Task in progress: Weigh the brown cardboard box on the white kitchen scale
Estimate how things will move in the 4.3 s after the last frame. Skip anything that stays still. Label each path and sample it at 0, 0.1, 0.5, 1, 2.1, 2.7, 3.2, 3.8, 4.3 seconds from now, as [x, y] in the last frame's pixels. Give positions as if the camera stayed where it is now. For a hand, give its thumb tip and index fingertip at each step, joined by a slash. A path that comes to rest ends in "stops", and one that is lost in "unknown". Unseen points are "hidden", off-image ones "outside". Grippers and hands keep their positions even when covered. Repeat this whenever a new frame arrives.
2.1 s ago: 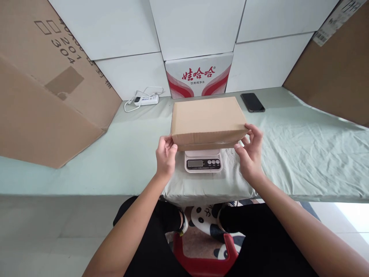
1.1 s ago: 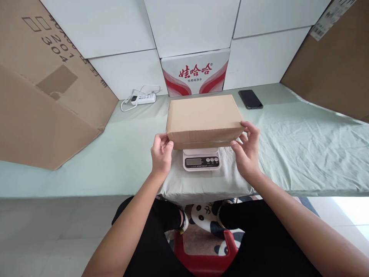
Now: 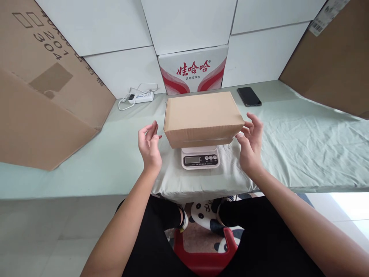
left hand: [156, 133]/[154, 129] [157, 133]/[155, 128] [153, 132]/[160, 129] [151, 132]/[161, 127] [150, 134]/[164, 126] [154, 134]/[166, 126] [159, 135]/[169, 123] stops
right hand: [235, 134]/[245, 115] [235, 134]/[245, 115] [236, 133]/[245, 115] [235, 133]/[243, 116] [239, 130]/[241, 117] [238, 131]/[240, 117] [235, 132]/[239, 114] stops

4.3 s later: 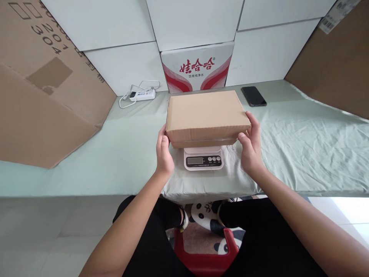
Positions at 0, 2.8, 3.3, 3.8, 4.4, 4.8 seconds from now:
small brown cardboard box: [206, 118] [202, 102] [201, 102] [201, 97] [205, 116] [207, 120]
right hand: [238, 134]/[244, 113] [225, 107]/[230, 95] [222, 108]/[223, 100] [223, 103]/[225, 91] [234, 130]/[237, 113] [236, 135]/[239, 118]

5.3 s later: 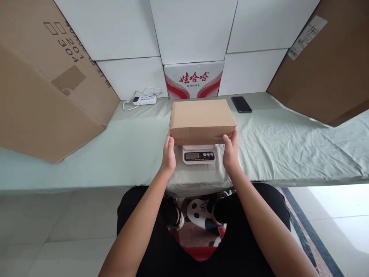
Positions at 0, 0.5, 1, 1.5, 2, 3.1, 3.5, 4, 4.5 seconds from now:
left hand: [171, 135]/[177, 124] [157, 132]/[162, 125] [157, 132]/[162, 126] [158, 133]/[165, 125] [159, 133]/[166, 130] [161, 134]/[154, 150] stops
right hand: [224, 134]/[226, 120] [241, 133]/[243, 124] [240, 132]/[236, 137] [234, 133]/[241, 148] [235, 133]/[242, 148] [233, 135]/[241, 149] stops

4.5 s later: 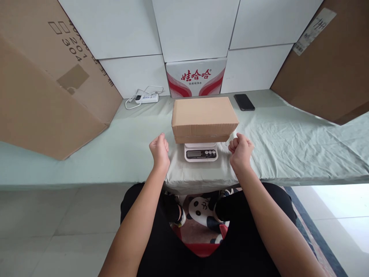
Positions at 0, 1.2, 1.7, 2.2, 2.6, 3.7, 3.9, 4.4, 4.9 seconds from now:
small brown cardboard box: [205, 119] [205, 119] [205, 119] [202, 117] [203, 102] [199, 105] stops
left hand: [165, 133]/[158, 148] [170, 134]/[157, 146] [151, 126]/[164, 132] [160, 122]/[179, 117] [163, 105]/[177, 100] unknown
right hand: [235, 134]/[243, 147] [234, 132]/[246, 144] [245, 125]/[240, 127] [226, 126]/[232, 110] [224, 112]/[232, 95] unknown

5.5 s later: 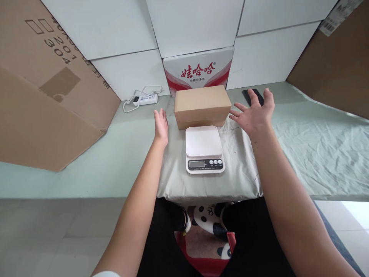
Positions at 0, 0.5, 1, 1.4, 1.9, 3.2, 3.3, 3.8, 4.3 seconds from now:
small brown cardboard box: [202, 106] [202, 106] [202, 106] [202, 106] [201, 107] [209, 124] stops
left hand: [152, 110]/[161, 105] [163, 112]/[171, 109] [162, 114]/[169, 111] [157, 113]/[167, 109] [167, 112]/[179, 109] [168, 144]/[171, 132] [168, 144]/[171, 131] [168, 141]/[172, 131] [167, 140]/[170, 130]
right hand: [265, 86]/[246, 86] [256, 89]/[240, 87] [241, 94]/[231, 91] [231, 97]/[226, 95] [223, 103]/[223, 98] [237, 136]/[247, 110] [236, 136]/[245, 111] [235, 137]/[244, 113] [234, 137]/[244, 114]

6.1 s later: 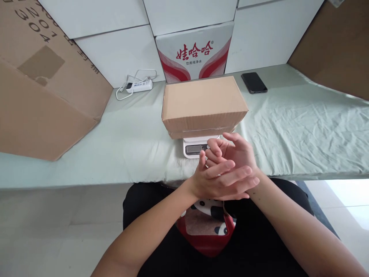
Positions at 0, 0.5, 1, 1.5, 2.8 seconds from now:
left hand: [247, 196]/[249, 180] [244, 188]/[259, 190] [248, 187]/[258, 179] [246, 183]/[257, 189] [245, 183]/[250, 188]
right hand: [227, 122]/[218, 152] [224, 126]/[227, 147] [221, 126]/[225, 145] [218, 129]/[220, 146] [217, 128]/[218, 145]

